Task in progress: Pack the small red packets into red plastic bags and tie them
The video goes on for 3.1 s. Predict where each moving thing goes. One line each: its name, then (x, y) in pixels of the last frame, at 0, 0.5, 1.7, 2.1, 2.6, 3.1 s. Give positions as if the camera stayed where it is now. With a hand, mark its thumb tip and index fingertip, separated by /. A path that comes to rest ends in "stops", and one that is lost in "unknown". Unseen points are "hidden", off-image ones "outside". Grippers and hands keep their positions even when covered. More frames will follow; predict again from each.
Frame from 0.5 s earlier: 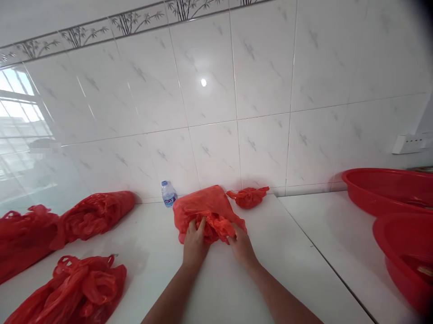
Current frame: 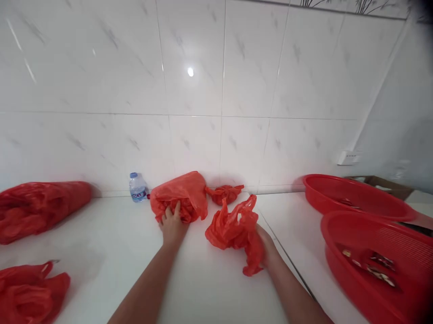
red plastic bag: (248, 241) (258, 244) (240, 254) (241, 240) (236, 233) (228, 223)
red plastic bag: (222, 227) (225, 216) stops
left hand: (187, 216)/(178, 202) (201, 236)/(204, 221) (214, 245)/(216, 236) (225, 272)/(226, 276) (197, 238)/(196, 246) (193, 234)/(199, 241)
right hand: (249, 226)/(246, 227) (271, 226)/(269, 226) (256, 233)/(261, 245) (268, 228)/(268, 233) (280, 225)/(283, 236) (268, 226)/(264, 226)

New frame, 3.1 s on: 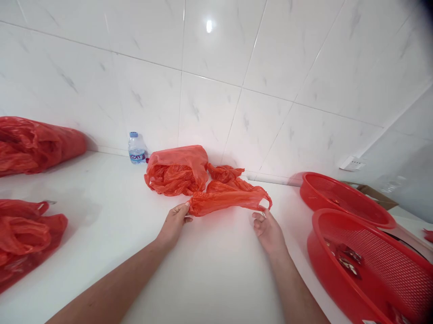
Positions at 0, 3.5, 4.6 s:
red plastic bag: (227, 200) (201, 250) (206, 238)
right hand: (265, 209)/(259, 208) (216, 257)/(211, 231) (340, 266)/(341, 249)

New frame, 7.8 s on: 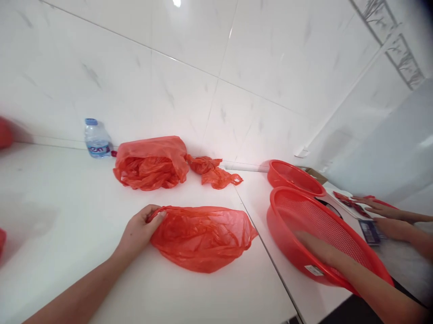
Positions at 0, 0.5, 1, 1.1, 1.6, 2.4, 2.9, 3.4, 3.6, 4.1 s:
red plastic bag: (203, 238) (203, 238) (205, 237) (205, 238) (201, 240) (205, 236) (207, 235) (218, 212) (218, 216) (206, 222)
handful of small red packets: hidden hidden hidden (293, 207) (199, 232) (206, 224) (206, 224) (208, 222) (209, 221) (212, 219)
left hand: (166, 211)/(166, 214) (165, 213)/(166, 215) (165, 213)/(165, 216) (165, 212)/(166, 216) (164, 212)/(166, 217) (166, 210)/(166, 216) (167, 211)/(160, 200) (163, 155)/(160, 158) (156, 162)/(153, 157) (170, 246)/(175, 207)

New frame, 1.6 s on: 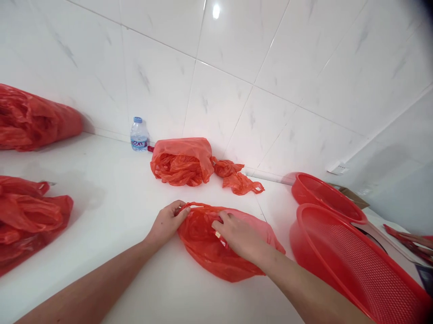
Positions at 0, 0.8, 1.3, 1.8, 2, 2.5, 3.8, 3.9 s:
red plastic bag: (223, 243) (226, 239) (230, 239) (248, 218) (250, 222) (231, 226) (227, 213) (228, 210)
handful of small red packets: (221, 234) (228, 228) (228, 228) (231, 226) (232, 226) (235, 224) hidden hidden
left hand: (191, 208)/(191, 213) (193, 206)/(191, 211) (195, 208)/(188, 196) (204, 155)/(200, 157) (201, 160)/(196, 155) (197, 242)/(202, 205) (218, 197)/(220, 193) (215, 194)/(217, 191)
right hand: (233, 235)/(221, 235) (326, 271)/(322, 249) (270, 252)/(279, 271) (306, 202)/(300, 205) (314, 207)/(302, 200) (264, 258)/(256, 228) (246, 194)/(240, 193) (249, 192)/(244, 192)

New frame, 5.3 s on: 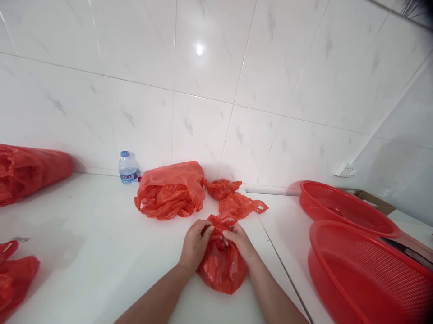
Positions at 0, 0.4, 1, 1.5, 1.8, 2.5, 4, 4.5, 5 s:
red plastic bag: (222, 258) (223, 258) (223, 259) (224, 260) (227, 261) (230, 265) (45, 241) stops
red plastic bag: (239, 206) (239, 206) (239, 206) (239, 206) (239, 206) (239, 206) (234, 206) (224, 246) (203, 236)
left hand: (212, 227)/(214, 230) (213, 231)/(211, 229) (211, 231)/(211, 224) (217, 243)/(218, 247) (213, 246)/(219, 245) (202, 270)/(203, 279) unknown
right hand: (223, 230)/(222, 226) (228, 229)/(226, 228) (224, 237)/(221, 224) (229, 235)/(226, 226) (230, 234)/(224, 229) (251, 226)/(249, 222) (231, 224)/(232, 211) (203, 270)/(197, 267) (218, 253)/(215, 244)

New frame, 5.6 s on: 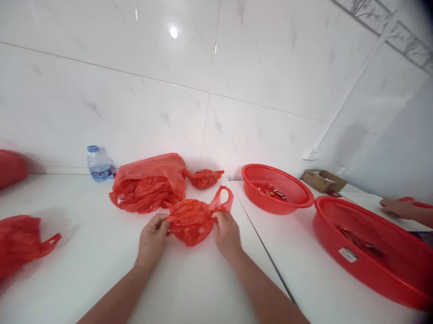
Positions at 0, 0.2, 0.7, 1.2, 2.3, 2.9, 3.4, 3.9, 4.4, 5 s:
red plastic bag: (195, 220) (196, 218) (196, 224) (203, 221) (199, 221) (205, 217) (207, 223) (197, 246) (204, 233) (196, 240)
left hand: (171, 218)/(171, 219) (170, 218)/(171, 221) (173, 219)/(172, 226) (174, 222)/(173, 219) (176, 229)/(182, 228) (149, 200)/(159, 190) (204, 253)/(210, 262) unknown
right hand: (219, 223)/(212, 219) (237, 213)/(235, 214) (219, 231)/(227, 217) (263, 210)/(265, 206) (229, 221)/(227, 210) unknown

